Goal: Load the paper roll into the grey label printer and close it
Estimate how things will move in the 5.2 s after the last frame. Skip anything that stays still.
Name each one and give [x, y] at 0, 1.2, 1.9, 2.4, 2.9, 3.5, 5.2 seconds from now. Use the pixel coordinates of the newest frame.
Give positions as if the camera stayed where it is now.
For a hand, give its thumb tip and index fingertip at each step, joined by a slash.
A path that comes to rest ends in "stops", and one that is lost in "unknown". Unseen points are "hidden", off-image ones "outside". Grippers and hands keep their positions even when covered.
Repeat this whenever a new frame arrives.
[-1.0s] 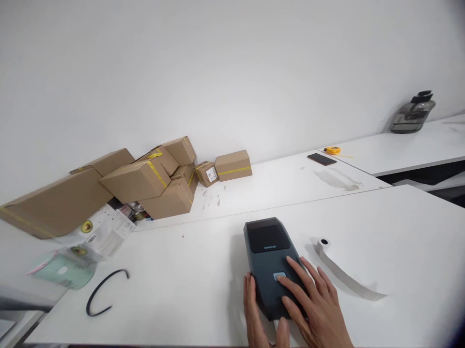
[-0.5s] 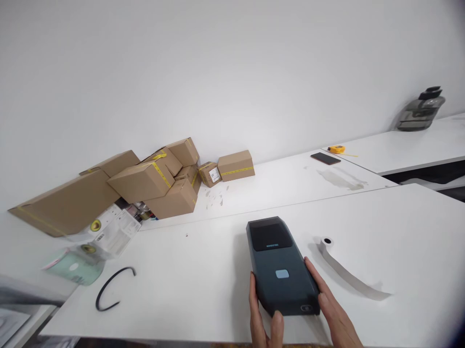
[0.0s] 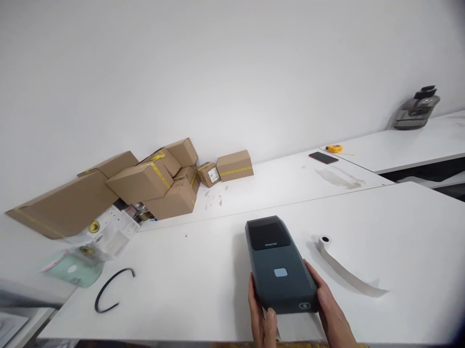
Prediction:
grey label printer: [280, 266] [281, 262] [273, 252] stops
large white paper roll: hidden hidden [270, 250] [271, 252] [271, 252] [285, 239] [300, 233]
small white paper roll: [324, 243] [324, 243] [324, 243] [324, 243] [324, 243] [324, 243] [312, 241]
right hand: [318, 286]/[306, 263] [311, 266]/[299, 236] [266, 177]/[268, 170] [273, 260]/[257, 242] [268, 269]/[255, 244] [289, 247]/[267, 225] [316, 247]/[305, 236]

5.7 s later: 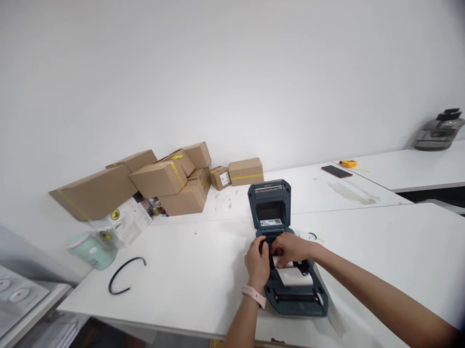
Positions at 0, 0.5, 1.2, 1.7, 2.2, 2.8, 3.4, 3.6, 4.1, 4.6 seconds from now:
grey label printer: [283, 252] [283, 252] [283, 252] [285, 252] [293, 260] [289, 266] stops
small white paper roll: [286, 265] [284, 253] [285, 263] [284, 262] [287, 268] hidden hidden hidden hidden hidden
left hand: [264, 244]/[266, 238] [269, 242]/[271, 236] [300, 298]/[305, 296] [302, 326]/[314, 330] [302, 329]/[312, 333] [303, 332]/[313, 333] [276, 282]/[260, 267] [277, 284]/[261, 268] [276, 284]/[256, 267] [283, 317]/[292, 340]
right hand: [279, 265]/[279, 259] [271, 250]/[266, 243] [283, 261]/[279, 263] [285, 179]/[277, 175] [310, 243]/[296, 234] [317, 302]/[305, 281] [315, 289]/[316, 266] [315, 290]/[317, 267] [316, 291]/[321, 268] [324, 305]/[309, 278]

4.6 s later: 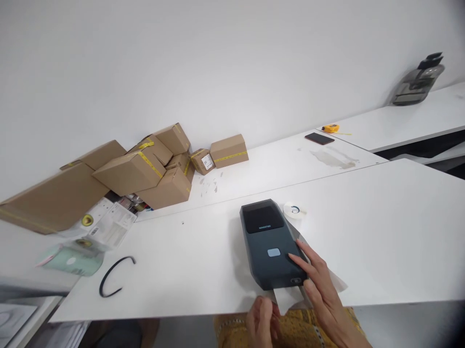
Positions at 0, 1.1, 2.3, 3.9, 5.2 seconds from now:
grey label printer: [271, 246] [271, 246] [265, 232] stops
small white paper roll: hidden hidden [267, 243] [327, 218] hidden
left hand: [267, 296]/[278, 311] [253, 295]/[263, 308] [253, 225]/[240, 215] [246, 226]/[240, 214] [246, 226]/[242, 214]
right hand: [304, 280]/[290, 257] [278, 270]/[271, 255] [252, 163]/[264, 145] [328, 220]/[321, 211] [292, 218]/[281, 198]

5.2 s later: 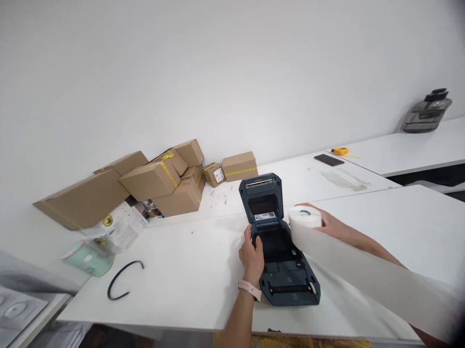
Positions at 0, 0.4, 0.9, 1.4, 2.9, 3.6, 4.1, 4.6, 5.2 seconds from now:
grey label printer: [277, 246] [277, 246] [277, 246] [277, 246] [282, 260] stops
large white paper roll: [305, 224] [278, 242] [276, 247] hidden hidden hidden hidden hidden hidden
left hand: [257, 238]/[253, 226] [256, 239]/[262, 233] [256, 238]/[261, 233] [258, 239]/[262, 233] [266, 275]/[249, 261] [264, 306]/[260, 296] [303, 311]/[326, 346] [304, 322]/outside [304, 320]/outside
right hand: [303, 232]/[292, 213] [278, 258]/[262, 236] [273, 262]/[258, 239] unknown

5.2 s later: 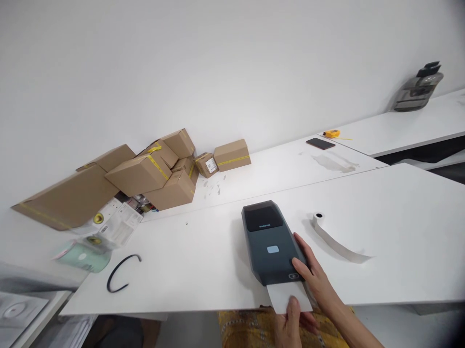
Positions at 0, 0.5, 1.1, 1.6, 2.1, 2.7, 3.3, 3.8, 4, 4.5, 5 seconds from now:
grey label printer: [271, 244] [269, 242] [269, 242] [269, 242] [271, 243] [268, 236] [265, 230] stops
large white paper roll: hidden hidden hidden hidden hidden [266, 231] [266, 231] [265, 230] [265, 231] [265, 233] [301, 209]
left hand: [290, 296]/[313, 321] [282, 308]/[299, 303] [238, 278]/[245, 269] [249, 276]/[246, 258] [250, 272]/[244, 254] [240, 218]/[235, 208] [252, 223]/[243, 214] [249, 225]/[242, 211] stops
right hand: [294, 254]/[294, 234] [284, 262]/[272, 251] [307, 253]/[298, 234] [278, 263]/[270, 249] [306, 262]/[299, 239] [277, 186]/[270, 172] [260, 156]/[258, 156] [270, 240]/[255, 224] [270, 244]/[254, 225] [281, 244]/[259, 225] [308, 222]/[286, 200]

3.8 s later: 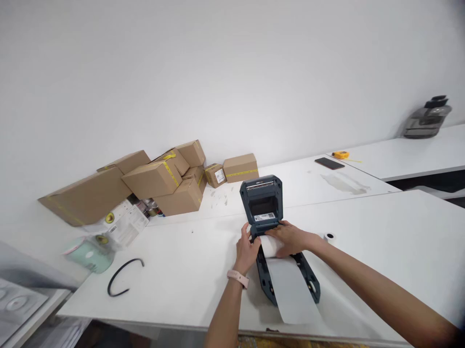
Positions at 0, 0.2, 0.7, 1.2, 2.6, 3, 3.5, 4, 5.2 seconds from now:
large white paper roll: [275, 245] [274, 245] [275, 247] [313, 225] [297, 228] stops
small white paper roll: [329, 238] [329, 238] hidden hidden [309, 234] [274, 256] [277, 252] [279, 249] [276, 256]
left hand: [258, 237]/[251, 223] [257, 238]/[251, 222] [257, 237]/[247, 221] [257, 236]/[249, 222] [258, 237]/[254, 226] [257, 238]/[254, 227] [263, 237]/[257, 229] [271, 272]/[278, 255] [290, 318]/[298, 316]
right hand: [279, 256]/[263, 237] [279, 259]/[262, 238] [292, 260]/[268, 238] [321, 240]/[297, 216] [311, 241]/[302, 235] [275, 261]/[270, 253] unknown

